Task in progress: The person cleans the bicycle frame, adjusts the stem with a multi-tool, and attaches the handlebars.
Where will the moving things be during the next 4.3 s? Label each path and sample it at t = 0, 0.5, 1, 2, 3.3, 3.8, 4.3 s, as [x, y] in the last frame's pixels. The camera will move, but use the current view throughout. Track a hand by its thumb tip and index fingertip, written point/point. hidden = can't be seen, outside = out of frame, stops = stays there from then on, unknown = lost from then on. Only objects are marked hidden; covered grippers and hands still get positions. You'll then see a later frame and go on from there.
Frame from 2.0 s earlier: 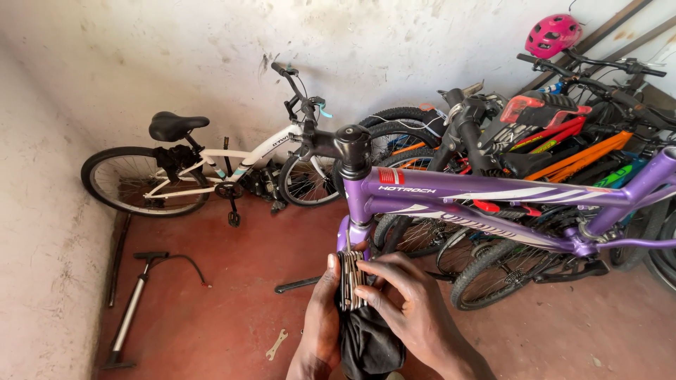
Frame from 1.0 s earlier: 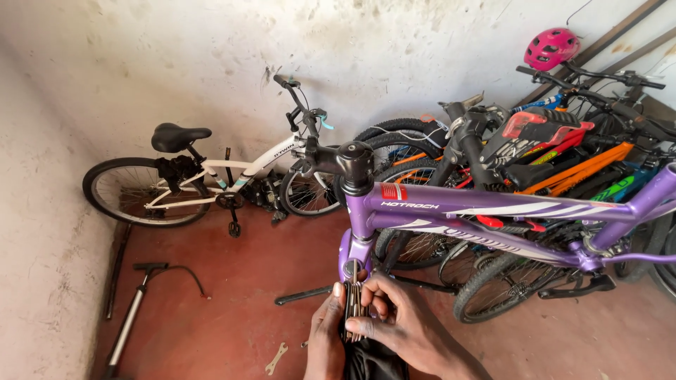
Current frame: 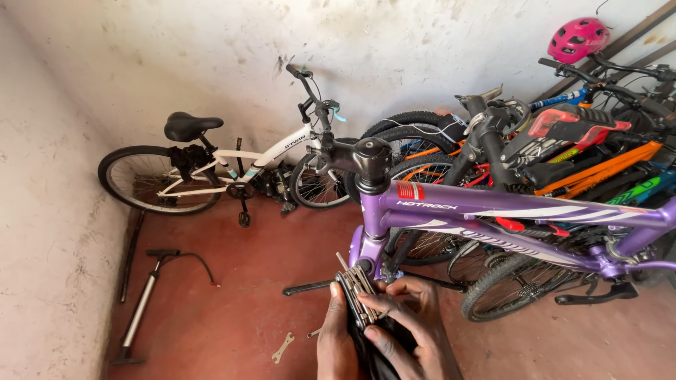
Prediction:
folding multi-tool: [360, 296] [432, 295] [389, 265] hidden [425, 332] [439, 327] [417, 308]
black cleaning cloth: [382, 348] [371, 339] [355, 294] [358, 303] [378, 297] [372, 298] [369, 302]
purple suspension fork: [364, 259] [364, 259] [372, 291] [363, 278] [387, 286] [391, 286] [394, 289]
left hand: [332, 290]/[377, 287] [350, 274]/[356, 275] [370, 271]/[365, 238] [363, 270]/[361, 240] [395, 246]/[364, 246] [366, 235]/[362, 236] [389, 258]/[379, 225]
right hand: [371, 332]/[364, 300] [439, 256]/[433, 274] [373, 263]/[385, 258] [373, 253]/[379, 253] [418, 283]/[408, 282] [454, 269]/[426, 287] [421, 276]/[405, 272]

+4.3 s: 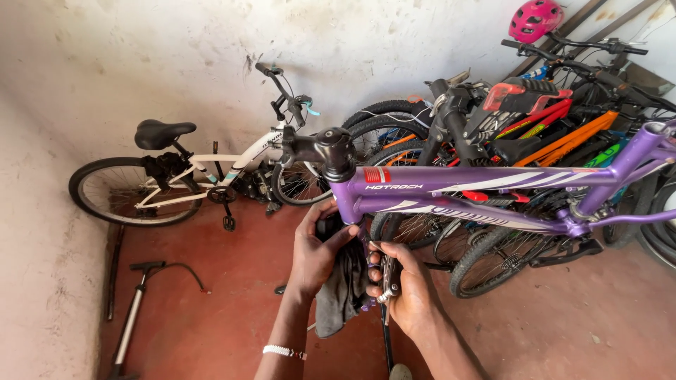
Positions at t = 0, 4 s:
black cleaning cloth: [340, 277] [367, 334]
left hand: [356, 233]/[344, 203] [367, 337]/[355, 335]
right hand: [388, 247]/[374, 245] [407, 315]/[401, 322]

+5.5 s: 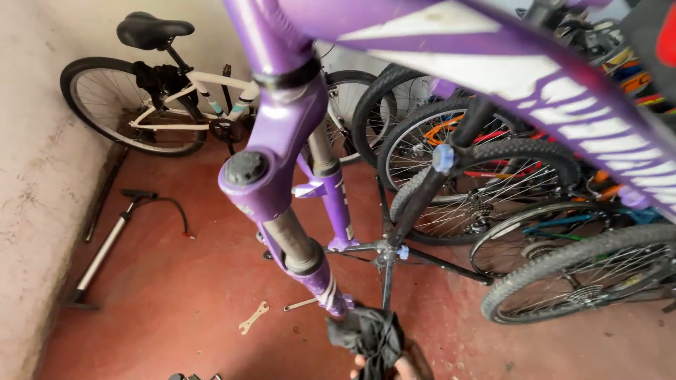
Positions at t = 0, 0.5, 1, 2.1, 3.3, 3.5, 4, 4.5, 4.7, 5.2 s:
folding multi-tool: hidden [270, 291] [283, 287] [296, 290] [302, 292] [303, 286] [305, 298] [308, 304] [298, 310] [298, 303]
black cleaning cloth: hidden [344, 261] [358, 273] [360, 237] [322, 347] [346, 337] [360, 305] [362, 303] [381, 288] [381, 260]
purple suspension fork: [299, 206] [267, 214] [285, 207] [295, 223] [304, 220] [302, 215] [304, 222] [309, 230] [299, 231] [305, 220]

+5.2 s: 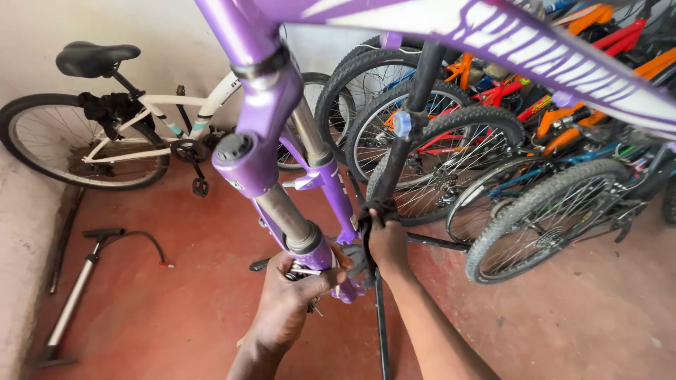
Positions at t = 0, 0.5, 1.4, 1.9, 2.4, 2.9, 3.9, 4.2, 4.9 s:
folding multi-tool: [301, 273] [302, 320] [220, 206] [240, 209] [243, 205] [255, 214] [232, 238] hidden hidden
black cleaning cloth: [370, 237] [427, 289] [320, 183] [312, 150] [332, 175] [344, 107] outside outside [675, 92]
purple suspension fork: [294, 201] [289, 201] [262, 176] [253, 176] [259, 170] [268, 177] [242, 193] [240, 196] [248, 203]
left hand: [340, 279]/[338, 257] [321, 318]/[323, 297] [286, 186]/[241, 167] [290, 193]/[255, 181] [296, 197]/[268, 189] [306, 216]/[274, 199] [281, 242]/[261, 230] [280, 250]/[257, 251] [289, 264]/[265, 269]
right hand: [374, 215]/[371, 228] [476, 225]/[437, 244] [275, 146]/[283, 110] [279, 165]/[303, 120] [349, 149]/[338, 128] [408, 56]/[393, 73] outside outside/[548, 0] outside

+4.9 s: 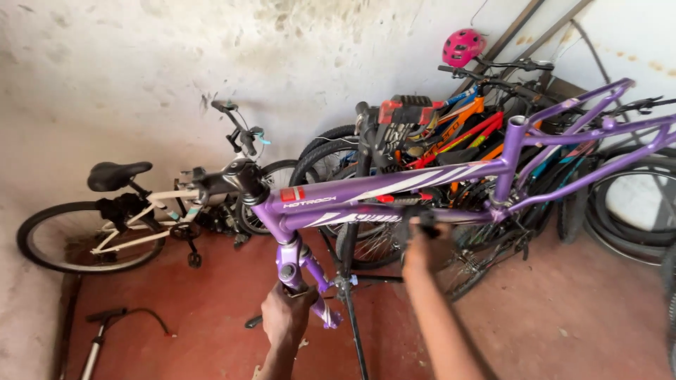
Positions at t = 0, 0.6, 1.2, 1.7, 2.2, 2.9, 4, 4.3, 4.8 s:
folding multi-tool: hidden hidden hidden hidden hidden [308, 338] outside outside outside
black cleaning cloth: [416, 222] [330, 205] [287, 193] [226, 240] [264, 163] [317, 226] stops
purple suspension fork: [300, 274] [299, 272] [297, 272] [315, 295] [306, 288] [301, 273] stops
left hand: [314, 291]/[306, 295] [314, 289]/[300, 290] [313, 285]/[298, 286] [315, 280]/[295, 290] [310, 280]/[291, 279] [314, 295]/[307, 309] outside outside outside
right hand: [416, 219]/[426, 224] [329, 204]/[335, 191] [293, 200]/[297, 189] [183, 187]/[191, 152] [299, 110]/[286, 121] [334, 199]/[342, 170] outside outside outside

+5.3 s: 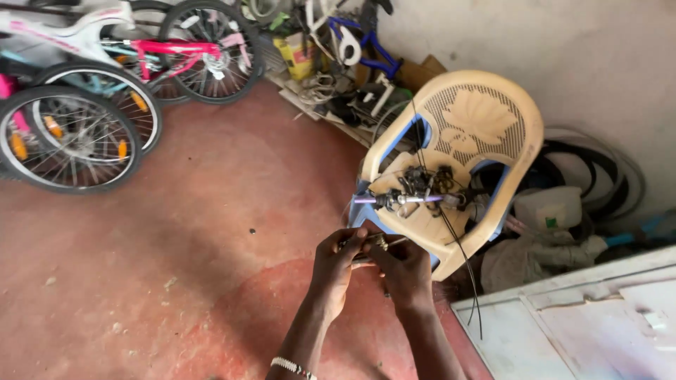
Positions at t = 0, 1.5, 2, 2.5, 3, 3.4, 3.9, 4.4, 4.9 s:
folding multi-tool: [370, 246] [389, 196] [377, 198] [294, 309] outside outside hidden hidden hidden
purple handlebar with brake levers: [414, 198] [417, 176] [409, 156] [310, 227] outside outside hidden hidden hidden
left hand: [365, 227]/[368, 231] [390, 185]/[391, 185] [356, 175]/[380, 172] [241, 283]/[253, 252] outside unknown
right hand: [365, 242]/[375, 241] [412, 179]/[414, 175] [438, 124]/[435, 142] [327, 179]/[352, 199] outside outside unknown

